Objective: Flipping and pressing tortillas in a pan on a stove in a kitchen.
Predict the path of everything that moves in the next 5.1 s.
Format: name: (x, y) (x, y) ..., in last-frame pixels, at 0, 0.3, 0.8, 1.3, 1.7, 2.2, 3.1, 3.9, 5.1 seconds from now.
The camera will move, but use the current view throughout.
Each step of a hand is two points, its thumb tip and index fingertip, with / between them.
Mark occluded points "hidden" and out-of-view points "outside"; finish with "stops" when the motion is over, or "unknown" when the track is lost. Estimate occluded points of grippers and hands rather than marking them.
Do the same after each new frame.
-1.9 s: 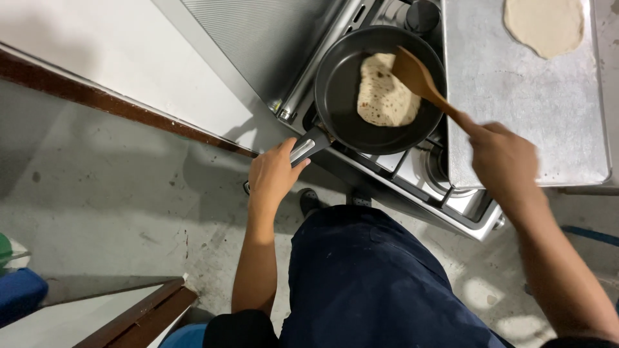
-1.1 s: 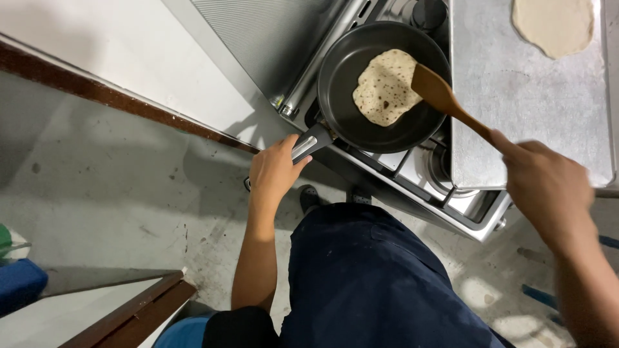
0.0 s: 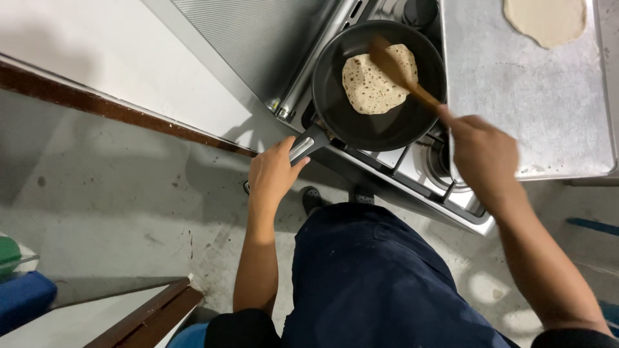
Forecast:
wooden spatula: (413, 88) (423, 126) (466, 112) (440, 120) (425, 122) (407, 111) (478, 107) (428, 117) (443, 124)
brown-spotted tortilla: (377, 81) (369, 102) (370, 103) (353, 88) (353, 79) (359, 78) (368, 107) (363, 91) (375, 102)
right hand: (458, 122)/(437, 106) (471, 158)/(454, 137) (535, 121)/(525, 107) (498, 140)/(493, 127) (462, 156)/(463, 144) (434, 139)/(435, 122) (528, 142)/(531, 126) (467, 143)/(466, 131) (480, 162)/(486, 145)

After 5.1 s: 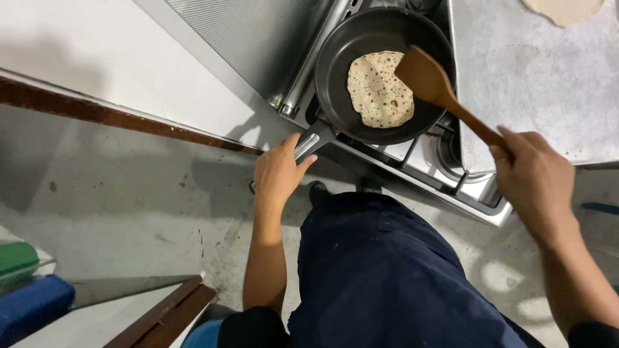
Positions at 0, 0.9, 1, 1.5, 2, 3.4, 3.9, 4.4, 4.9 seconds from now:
wooden spatula: (455, 107) (441, 101) (419, 83) (444, 112) (375, 92) (457, 88) (403, 110) (453, 87) (431, 77)
brown-spotted tortilla: (381, 89) (380, 80) (372, 71) (370, 86) (359, 67) (384, 83) (371, 82) (387, 65) (374, 83)
right hand: (496, 145)/(502, 126) (482, 141)/(479, 133) (465, 122)/(459, 117) (494, 151)/(483, 141) (430, 120)/(424, 111) (511, 128)/(506, 115) (462, 138)/(457, 128) (500, 118)/(493, 109) (476, 108)/(466, 100)

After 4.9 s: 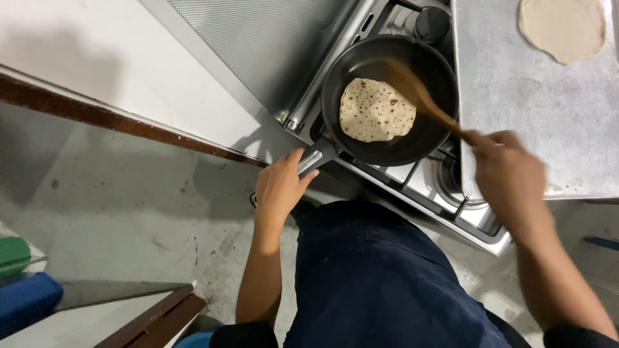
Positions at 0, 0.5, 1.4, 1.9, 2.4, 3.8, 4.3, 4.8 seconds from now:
wooden spatula: (432, 109) (426, 124) (416, 132) (418, 138) (426, 137) (434, 126) (435, 118) (449, 135)
brown-spotted tortilla: (377, 110) (396, 95) (369, 102) (367, 111) (372, 110) (387, 114) (391, 101) (392, 90)
right hand: (475, 143)/(465, 133) (473, 159)/(465, 150) (468, 166)/(462, 153) (474, 170)/(466, 156) (480, 168)/(473, 156) (478, 160)/(471, 151) (480, 156)/(474, 144) (491, 173)/(486, 159)

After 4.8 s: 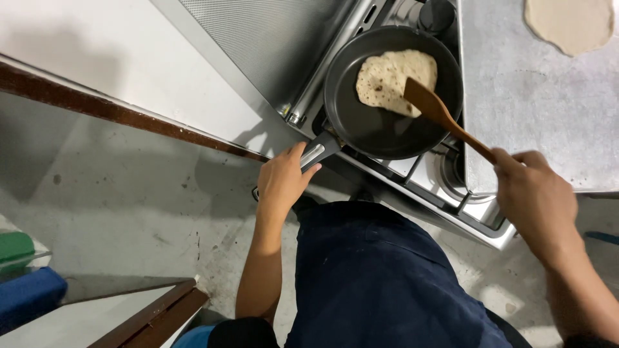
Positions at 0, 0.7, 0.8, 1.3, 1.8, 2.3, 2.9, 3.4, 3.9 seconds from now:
wooden spatula: (454, 128) (433, 140) (448, 137) (454, 114) (429, 130) (426, 137) (432, 120) (420, 116) (432, 111)
brown-spotted tortilla: (396, 82) (372, 100) (382, 101) (387, 102) (387, 95) (380, 105) (397, 85) (387, 83) (369, 87)
right hand: (497, 166)/(491, 151) (489, 172)/(481, 159) (502, 173)/(492, 158) (498, 159)/(488, 147) (482, 168)/(473, 153) (477, 171)/(469, 155) (480, 164)/(469, 147) (474, 158)/(463, 136) (478, 152)/(468, 139)

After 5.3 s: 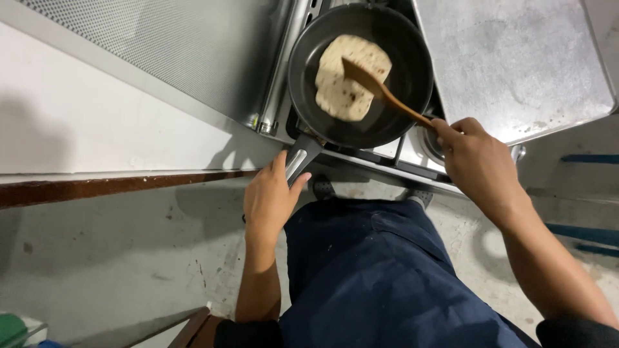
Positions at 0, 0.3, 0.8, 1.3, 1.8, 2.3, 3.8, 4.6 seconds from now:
wooden spatula: (390, 98) (437, 106) (405, 116) (441, 88) (397, 106) (422, 92) (401, 109) (420, 108)
brown-spotted tortilla: (351, 77) (352, 85) (354, 78) (360, 75) (359, 93) stops
left hand: (308, 174)/(283, 153) (306, 173)/(282, 152) (307, 172)/(283, 152) (305, 171)/(281, 151) (305, 173)/(281, 151) (305, 172)/(281, 152) (296, 180)/(281, 153) (298, 178)/(283, 153)
right hand: (451, 135)/(439, 121) (489, 150)/(479, 133) (468, 157)/(456, 138) (489, 132)/(480, 119) (453, 133)/(445, 120) (470, 130)/(460, 116) (460, 137)/(449, 122) (471, 145)/(460, 129)

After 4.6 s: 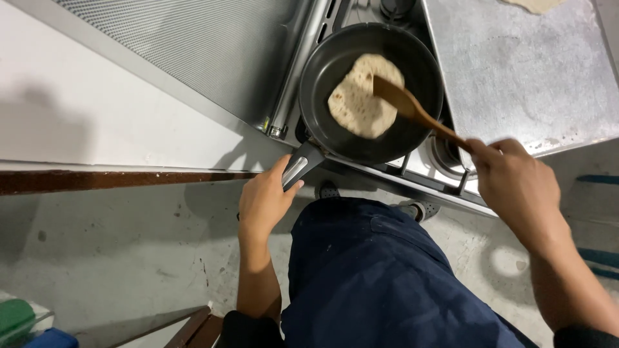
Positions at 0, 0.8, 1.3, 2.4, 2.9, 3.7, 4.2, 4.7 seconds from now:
wooden spatula: (426, 119) (425, 120) (403, 138) (423, 109) (415, 138) (443, 120) (413, 110) (447, 102)
brown-spotted tortilla: (367, 97) (369, 105) (375, 115) (374, 96) (358, 106) (353, 106) (351, 80) (372, 85)
right hand: (475, 157)/(465, 141) (482, 155)/(471, 141) (465, 168)/(455, 153) (472, 148)/(468, 134) (473, 170)/(464, 153) (510, 136)/(509, 122) (447, 138)/(447, 122) (508, 132)/(512, 119)

